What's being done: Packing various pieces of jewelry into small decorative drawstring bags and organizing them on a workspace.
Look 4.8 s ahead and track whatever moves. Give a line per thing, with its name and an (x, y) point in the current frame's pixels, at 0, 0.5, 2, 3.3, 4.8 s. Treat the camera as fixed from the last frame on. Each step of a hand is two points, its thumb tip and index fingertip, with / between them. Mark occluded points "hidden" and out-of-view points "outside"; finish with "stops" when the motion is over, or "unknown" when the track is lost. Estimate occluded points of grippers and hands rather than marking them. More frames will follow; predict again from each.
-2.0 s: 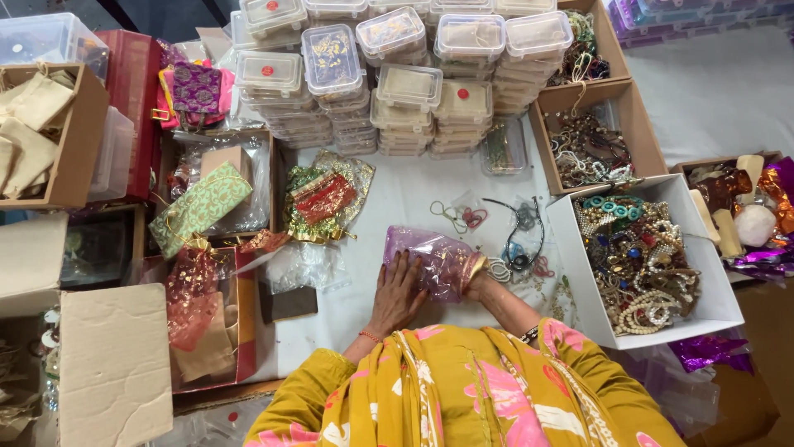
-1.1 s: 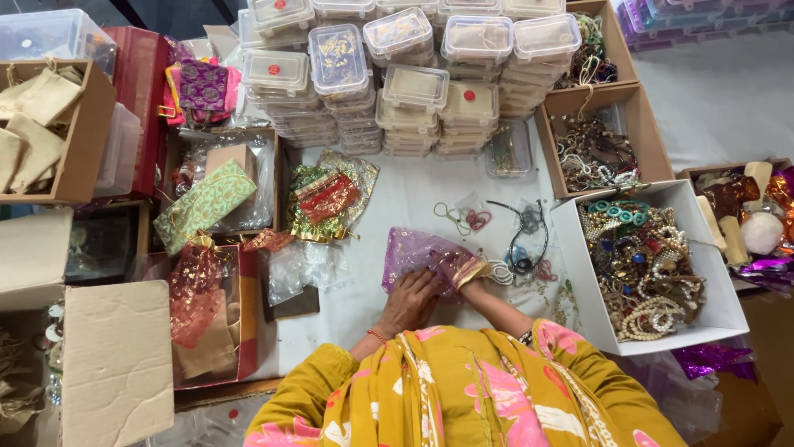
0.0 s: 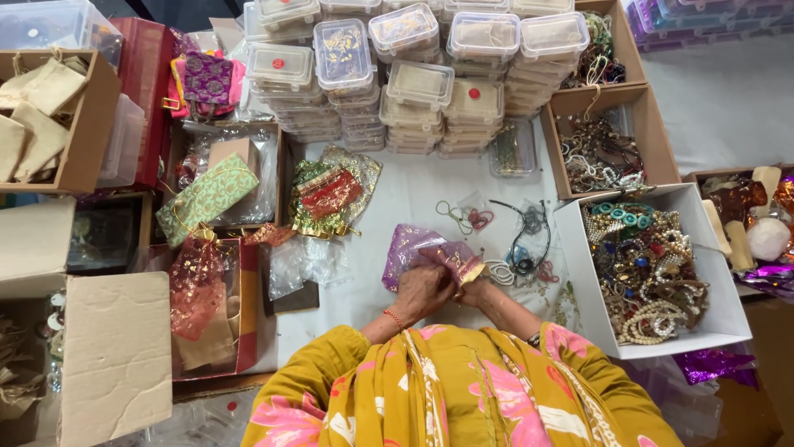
left hand: (453, 284)/(444, 281) (448, 275)/(446, 283) (397, 277)/(379, 252) (415, 279)/(413, 252) (402, 251)/(410, 248)
right hand: (436, 254)/(418, 257) (437, 251)/(415, 258) (456, 257)/(443, 253) (460, 254)/(447, 255) (457, 251)/(450, 238)

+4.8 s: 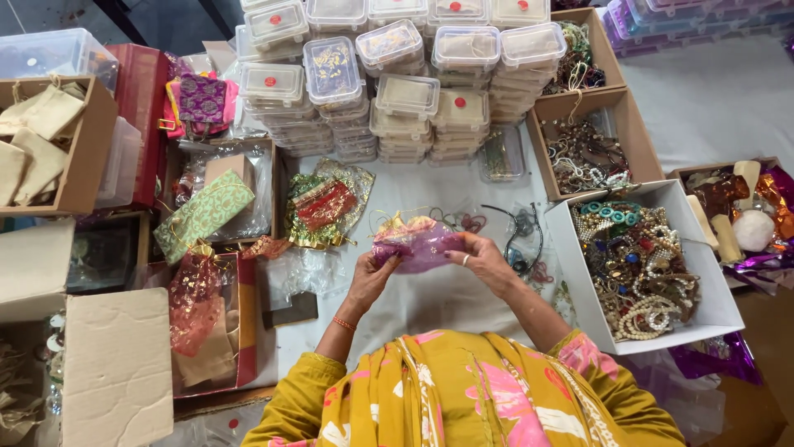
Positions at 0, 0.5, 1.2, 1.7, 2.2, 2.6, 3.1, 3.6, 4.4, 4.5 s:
purple organza drawstring pouch: (416, 245) (410, 229) (411, 242) (411, 233) (416, 260) (415, 257) (417, 256) (416, 265) (413, 272) (412, 276)
left hand: (396, 256)/(404, 252) (393, 260)/(395, 250) (391, 264)/(394, 256) (394, 236)/(393, 235) (396, 256)/(399, 253) (388, 251)/(394, 245) (386, 235)/(391, 233) (343, 220)/(351, 217) (400, 254)/(412, 258) (389, 251)/(403, 254)
right hand: (450, 254)/(443, 241) (449, 245)/(446, 241) (436, 257)/(435, 249) (433, 238)/(430, 231) (437, 259)/(433, 257) (438, 245)/(435, 238) (440, 237)/(437, 235) (446, 260)/(439, 245) (422, 257)/(422, 250) (425, 256)/(424, 256)

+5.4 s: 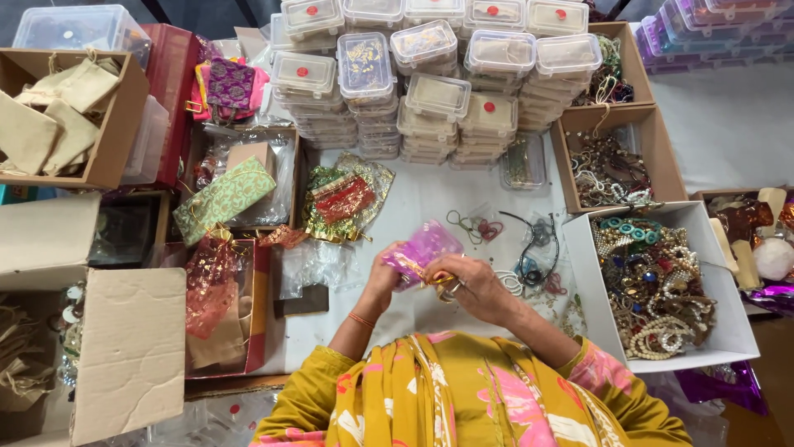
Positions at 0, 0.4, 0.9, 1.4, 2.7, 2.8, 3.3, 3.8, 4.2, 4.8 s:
purple organza drawstring pouch: (422, 253) (418, 245) (452, 290) (420, 273) (338, 173) (328, 160) (326, 155) (326, 166) stops
bunch of gold, green and red pouches: (345, 199) (345, 199) (345, 199) (345, 199) (345, 199) (345, 199) (345, 199) (350, 180) (354, 186) (360, 209)
left hand: (407, 254)/(417, 246) (392, 239)/(401, 231) (440, 271)/(445, 269) (406, 274)/(418, 262) (323, 168)/(329, 167) (314, 164)/(319, 162) (315, 155)/(320, 162) (336, 180)/(315, 178) (344, 203)/(314, 180) (341, 216)/(332, 210)
right hand: (448, 282)/(431, 277) (466, 244)/(447, 254) (453, 235)/(437, 252) (439, 264)/(432, 254) (467, 280)/(468, 250) stops

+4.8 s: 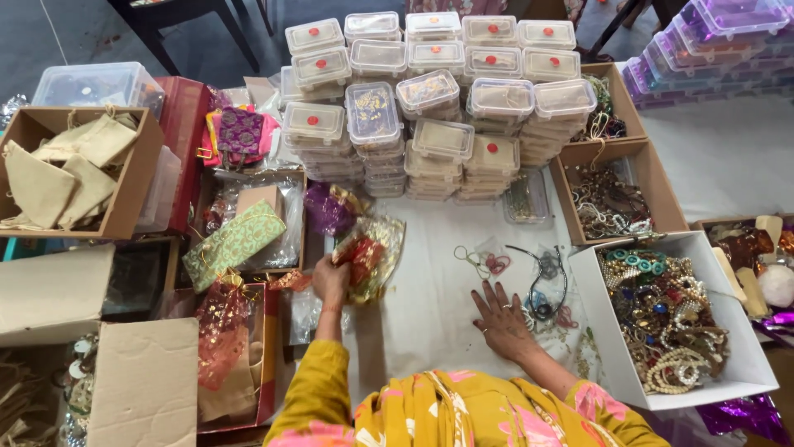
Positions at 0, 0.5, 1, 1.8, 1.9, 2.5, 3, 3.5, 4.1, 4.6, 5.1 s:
red organza pouch with gold top: (223, 328) (223, 328) (223, 328) (223, 328) (223, 328) (223, 328) (223, 328) (216, 337) (289, 286) (292, 293) (297, 295)
bunch of gold, green and red pouches: (366, 258) (356, 278) (355, 276) (342, 290) stops
small orange and gold pouch: (292, 282) (292, 282) (292, 282) (290, 270) (290, 269) (296, 276) (282, 299) (277, 312) (277, 312) hidden hidden
left hand: (346, 263)/(336, 256) (340, 282)/(327, 255) (352, 288)/(333, 268) (281, 281)/(274, 270) (315, 280)/(314, 274) (295, 262)/(290, 254) (310, 306)/(305, 293) (256, 299)/(237, 290) (302, 294)/(299, 284) (326, 305)/(332, 303) (215, 269)/(218, 266)
right hand: (476, 322)/(475, 292) (475, 325)/(474, 294) (474, 323)/(473, 292) (476, 323)/(474, 292) (475, 323)/(473, 292) (475, 325)/(472, 294) (474, 324)/(473, 294) (473, 324)/(471, 293) (455, 314)/(455, 294) (321, 297)/(320, 286) (323, 289)/(316, 283)

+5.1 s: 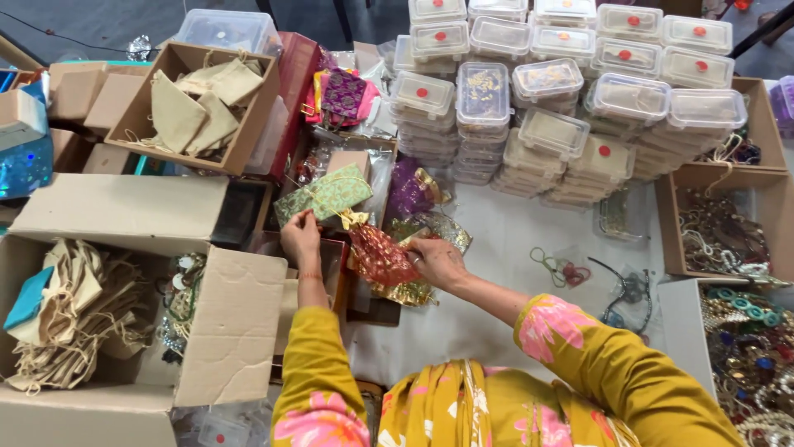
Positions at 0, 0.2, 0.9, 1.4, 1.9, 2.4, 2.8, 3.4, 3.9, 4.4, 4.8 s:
red organza pouch with gold top: (381, 255) (376, 257) (369, 257) (359, 258) stops
light green brocade pouch: (325, 196) (330, 194) (333, 186) stops
left hand: (313, 213)/(315, 210) (300, 193)/(305, 198) (310, 191)/(316, 192) (318, 189)/(324, 187) (317, 183)/(323, 185) (317, 185)/(322, 187) (319, 187)/(324, 189) (319, 187)/(324, 188) (316, 185)/(321, 185) (326, 190)/(329, 186) (325, 192)/(313, 185)
right hand: (410, 255)/(404, 248) (405, 253)/(403, 251) (332, 184)/(329, 185) (329, 180)/(323, 180) (328, 183)/(322, 182) (327, 182)/(328, 182) (326, 190)/(327, 190) (323, 190)/(326, 194) (327, 186)/(327, 189) stops

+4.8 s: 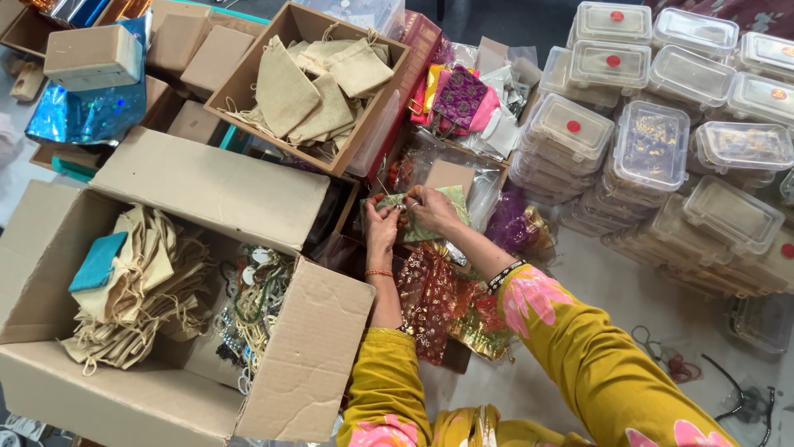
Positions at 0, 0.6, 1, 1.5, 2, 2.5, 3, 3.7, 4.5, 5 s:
red organza pouch with gold top: (427, 298) (425, 296) (446, 329) (551, 393) outside outside outside outside outside outside
light green brocade pouch: (419, 214) (415, 215) (420, 219) (486, 287) stops
left hand: (396, 208)/(384, 196) (384, 201)/(385, 193) (379, 204)/(376, 198) (491, 296)/(490, 284) (647, 436)/(650, 426) (635, 420)/(634, 411) (644, 419)/(640, 408) (641, 446)/(658, 431) outside (628, 410)/(618, 415)
right hand: (405, 200)/(404, 206) (413, 201)/(410, 206) (508, 269)/(498, 271) (648, 386)/(635, 380) (722, 438)/(716, 417) (681, 444)/(663, 433) outside/(674, 440) outside/(653, 437) outside/(674, 442) outside

